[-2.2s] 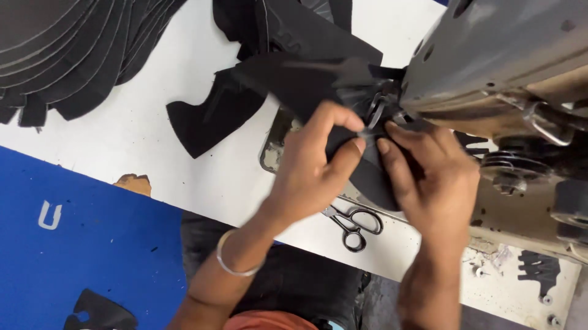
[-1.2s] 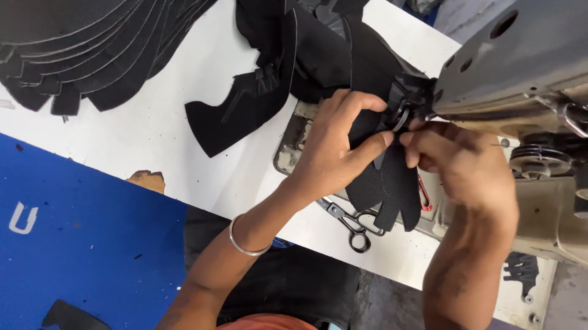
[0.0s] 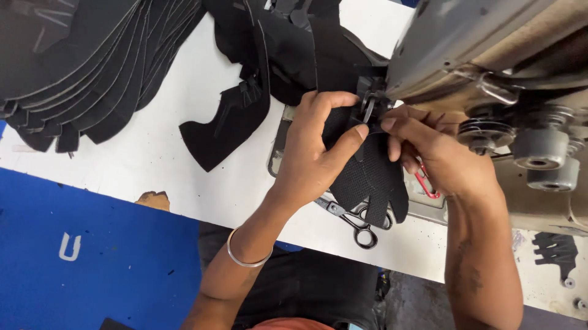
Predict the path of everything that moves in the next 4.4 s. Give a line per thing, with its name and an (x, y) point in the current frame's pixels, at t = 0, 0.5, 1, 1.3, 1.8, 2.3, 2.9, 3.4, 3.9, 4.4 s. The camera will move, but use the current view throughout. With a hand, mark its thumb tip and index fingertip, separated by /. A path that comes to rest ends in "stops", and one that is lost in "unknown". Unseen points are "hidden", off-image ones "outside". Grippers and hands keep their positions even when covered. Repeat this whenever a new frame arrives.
black shoe upper with gray overlays: (360, 126) (362, 124) (359, 124) (359, 122) (365, 134) (360, 129) (352, 130) (346, 123) (347, 125) (347, 114)
left hand: (363, 130)/(352, 100) (365, 132)/(352, 96) (366, 139)/(356, 95) (367, 130)/(354, 92) (366, 129)/(354, 88) (365, 133)/(355, 92) (364, 135)/(352, 97) (347, 135)/(349, 93) (342, 108)/(360, 98) (349, 102)/(384, 87)
right hand: (394, 122)/(386, 128) (394, 125)/(393, 134) (390, 128)/(386, 131) (385, 128)/(385, 132) (416, 173)/(426, 135) (418, 155)/(455, 124) (379, 134)/(372, 91) (367, 143)/(373, 102) (355, 133)/(390, 105) (358, 142)/(415, 120)

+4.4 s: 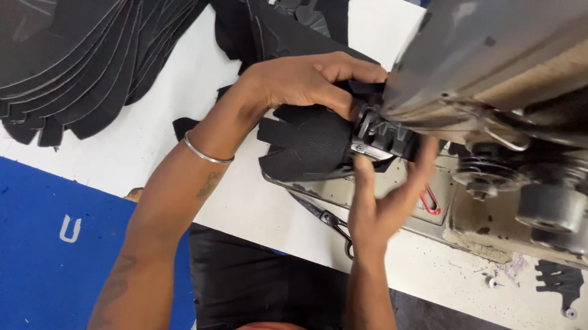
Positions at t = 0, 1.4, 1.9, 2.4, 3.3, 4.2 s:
black shoe upper with gray overlays: (354, 128) (362, 136) (369, 130) (369, 128) (330, 121) (381, 135)
left hand: (358, 116)/(397, 102) (353, 131)/(370, 102) (355, 127)/(364, 96) (357, 133)/(367, 101) (368, 164)/(351, 127) (356, 142)/(380, 100)

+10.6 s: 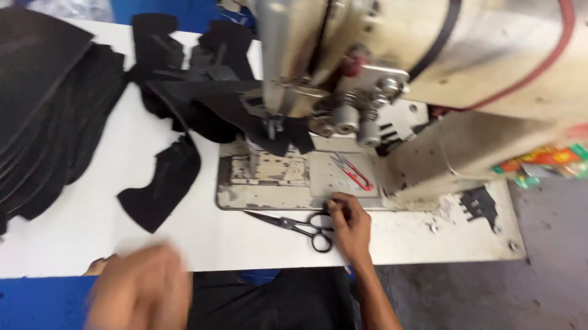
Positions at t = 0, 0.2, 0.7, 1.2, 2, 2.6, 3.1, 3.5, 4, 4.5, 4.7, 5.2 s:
black shoe upper with gray overlays: (179, 151) (179, 151) (179, 151) (179, 151) (179, 151) (179, 151) (179, 151) (179, 151) (181, 149) (160, 140) (139, 134) (155, 122)
black-handled scissors: (299, 226) (299, 226) (299, 226) (299, 226) (297, 228) (392, 212) (385, 206) stops
gray comb-shaped eyelet overlay: (388, 138) (388, 138) hidden hidden (254, 209) (266, 221) (279, 224) (285, 222) (280, 217) stops
left hand: (187, 226)/(181, 219) (214, 199)/(209, 192) (222, 202)/(222, 196) (225, 208)/(224, 201) (249, 225)/(255, 215) (243, 228)/(252, 226) (252, 239)/(259, 234) (256, 236)/(258, 231) (204, 185)/(167, 164) (160, 183)/(162, 178) (151, 186)/(163, 188) (160, 170)/(124, 161)
right hand: (334, 204)/(335, 198) (336, 204)/(338, 197) (380, 133)/(388, 126) (365, 189)/(367, 181) (290, 240)/(298, 215) (346, 211)/(353, 203) (283, 225)/(285, 226) (280, 227)/(287, 229) (274, 228)/(283, 230) stops

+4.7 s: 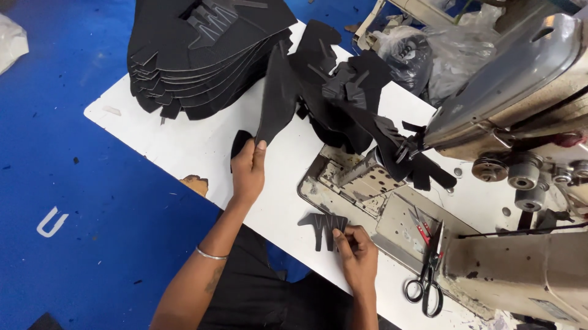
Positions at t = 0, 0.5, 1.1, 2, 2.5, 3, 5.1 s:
black shoe upper with gray overlays: (277, 101) (298, 99) (344, 84) stops
gray comb-shaped eyelet overlay: (325, 228) (324, 228) (328, 228) (353, 209) (359, 208) (359, 207) (344, 217)
left hand: (265, 144)/(267, 150) (285, 136)/(260, 114) (340, 8)/(346, 7) (285, 156)/(285, 147) stops
right hand: (336, 233)/(340, 238) (335, 232)/(339, 238) (338, 231)/(340, 236) (363, 221)/(359, 216) (369, 219)/(366, 212) (369, 220)/(366, 213) (360, 216)/(359, 217)

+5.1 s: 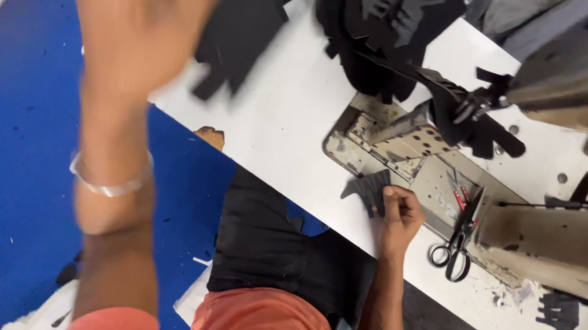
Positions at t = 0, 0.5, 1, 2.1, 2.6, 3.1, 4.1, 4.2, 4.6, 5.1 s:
gray comb-shaped eyelet overlay: (370, 190) (384, 192) (420, 213) (288, 128) (285, 134) stops
black shoe upper with one gray overlay: hidden (280, 129) (279, 150) (288, 148) (289, 150) (287, 149) (288, 151) (288, 151) (288, 151) (283, 148)
right hand: (389, 190)/(387, 192) (403, 187)/(402, 183) (438, 214)/(439, 214) (305, 122)/(306, 121) (299, 125)/(301, 126) (296, 126)/(298, 127) (297, 128)/(299, 128) (297, 128)/(298, 129) (296, 128)/(298, 129) (342, 148)/(355, 140)

